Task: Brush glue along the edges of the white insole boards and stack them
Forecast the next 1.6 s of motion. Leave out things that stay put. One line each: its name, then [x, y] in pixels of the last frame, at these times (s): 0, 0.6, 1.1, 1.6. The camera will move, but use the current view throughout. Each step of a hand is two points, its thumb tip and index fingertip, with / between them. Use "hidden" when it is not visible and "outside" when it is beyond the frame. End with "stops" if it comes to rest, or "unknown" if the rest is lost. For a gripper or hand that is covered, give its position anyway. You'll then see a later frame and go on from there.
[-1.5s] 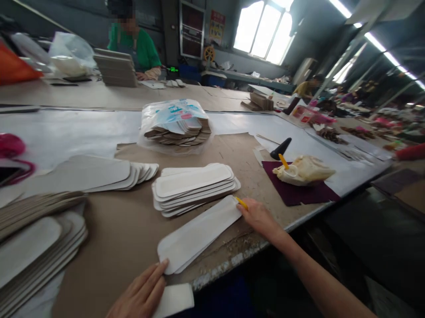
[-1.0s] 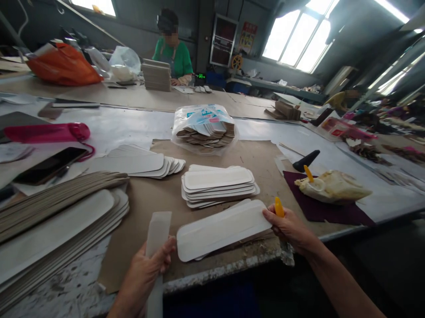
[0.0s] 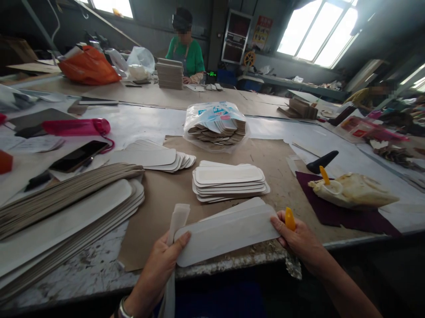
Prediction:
yellow-handled glue brush: [292, 240] [285, 243] [285, 252] [280, 254]
white insole board: [227, 235] [224, 228] [220, 232] [217, 235]
bunch of white strips: [172, 263] [170, 255] [166, 256] [161, 261]
left hand: [194, 232]/[193, 229] [185, 226]/[184, 222] [173, 222]/[176, 217] [172, 226]/[177, 221]
right hand: [270, 218]/[278, 229] [266, 221]/[271, 233] [265, 232]/[270, 244] [259, 232]/[268, 247]

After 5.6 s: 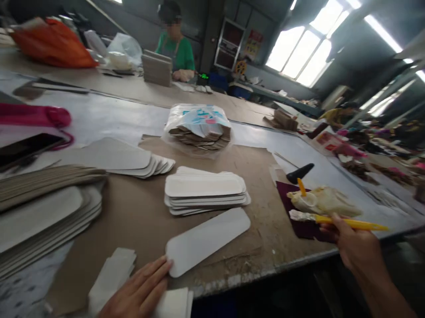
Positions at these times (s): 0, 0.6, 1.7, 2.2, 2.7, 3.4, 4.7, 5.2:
yellow-handled glue brush: [339, 221] [212, 249] [257, 222] [248, 239] [188, 290] [194, 271] [188, 257] [200, 256]
bunch of white strips: hidden [123, 307] [124, 298] hidden hidden [123, 301] [139, 301] [146, 300]
right hand: [326, 210]/[326, 217] [202, 249]/[205, 244] [252, 220]/[253, 217] [243, 239]/[236, 231] [186, 288]/[178, 281] [194, 274]/[186, 268] [163, 266]/[176, 265] [175, 257]/[186, 264]

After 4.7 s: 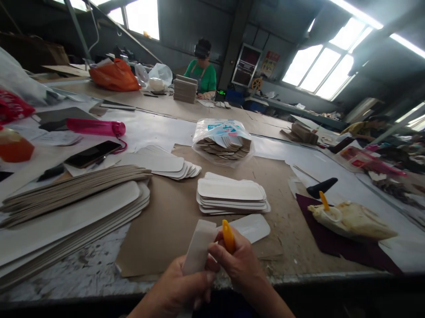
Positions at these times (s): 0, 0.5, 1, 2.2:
yellow-handled glue brush: [228, 240] [236, 243] [242, 249] [223, 237]
bunch of white strips: [195, 265] [198, 268] [195, 267] [198, 298]
single white strip: hidden hidden [219, 238] [235, 244]
left hand: [217, 271]/[213, 272] [216, 256]/[215, 267] [217, 247]/[212, 249] [193, 273]/[198, 282]
right hand: [211, 242]/[218, 247] [217, 239]/[223, 249] [226, 231]/[227, 238] [220, 247]/[227, 248]

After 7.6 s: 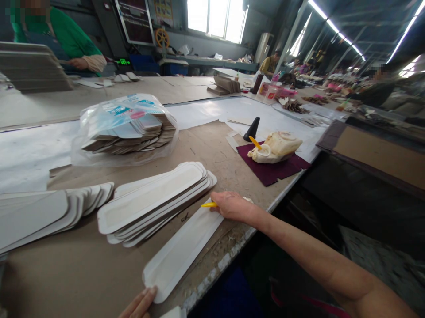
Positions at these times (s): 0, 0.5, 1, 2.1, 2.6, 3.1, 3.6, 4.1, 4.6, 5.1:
yellow-handled glue brush: [224, 203] [229, 198] [233, 193] [239, 225] [236, 223] [236, 218] [236, 219] [238, 222] [236, 219] [215, 285]
white insole board: [185, 251] [185, 251] [190, 242] [177, 268] [177, 275] [178, 267] [180, 265] [181, 264] [178, 269] [175, 263]
single white strip: [186, 249] [187, 247] [189, 243] [174, 271] [175, 278] [176, 270] [178, 268] [179, 267] [176, 271] [174, 267]
right hand: [211, 209]/[214, 204] [215, 204]/[220, 197] [219, 197]/[225, 202] [215, 221]/[227, 222] [214, 220]/[225, 223] [213, 215]/[223, 220] [213, 217]/[225, 219] [215, 219]/[228, 223] [215, 217]/[224, 224] [192, 279]/[180, 265]

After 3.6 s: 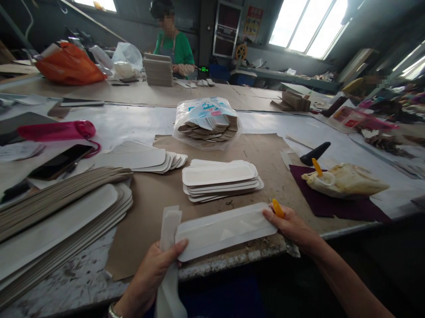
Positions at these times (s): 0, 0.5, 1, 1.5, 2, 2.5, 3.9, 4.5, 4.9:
yellow-handled glue brush: [284, 223] [287, 225] [283, 223] [250, 262] [267, 245] [269, 238] [283, 244] [284, 240] [274, 219]
white insole board: [226, 231] [227, 232] [224, 233] [216, 231] [215, 232] [213, 232] [217, 234] [227, 228] [217, 231]
bunch of white strips: [168, 263] [169, 264] [170, 260] [173, 248] [173, 248] [172, 248] [167, 246] [167, 258] [171, 242]
single white strip: [226, 231] [227, 232] [224, 233] [217, 232] [216, 232] [214, 232] [218, 234] [227, 228] [218, 231]
right hand: [262, 210]/[270, 219] [265, 213]/[274, 223] [263, 212]/[268, 222] [232, 247]/[224, 232] [252, 235]/[242, 219] [256, 234]/[244, 214] [266, 218]/[265, 225] [264, 213]/[267, 224] [266, 213]/[262, 215]

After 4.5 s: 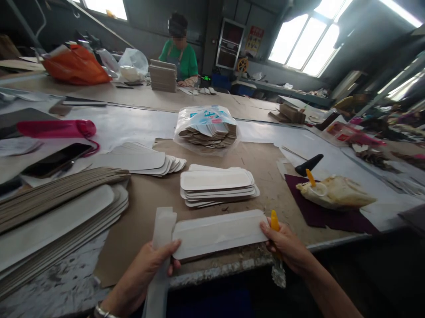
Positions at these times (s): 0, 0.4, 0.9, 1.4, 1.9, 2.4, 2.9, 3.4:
yellow-handled glue brush: [276, 247] [267, 227] [263, 227] [258, 225] [256, 220] [244, 282] [248, 225] [257, 232]
white insole board: [221, 234] [212, 237] [212, 237] [211, 234] stops
bunch of white strips: [160, 263] [164, 247] [164, 251] [163, 261] [162, 266] stops
single white strip: [221, 234] [212, 237] [212, 237] [211, 234] [213, 234] [210, 239] [213, 235] [214, 235]
right hand: [258, 221]/[261, 231] [260, 221]/[256, 222] [251, 220]/[250, 221] [252, 226]/[249, 222] [248, 223]/[250, 225] [240, 265]/[240, 275] [251, 226]/[248, 228] [253, 228]/[246, 229]

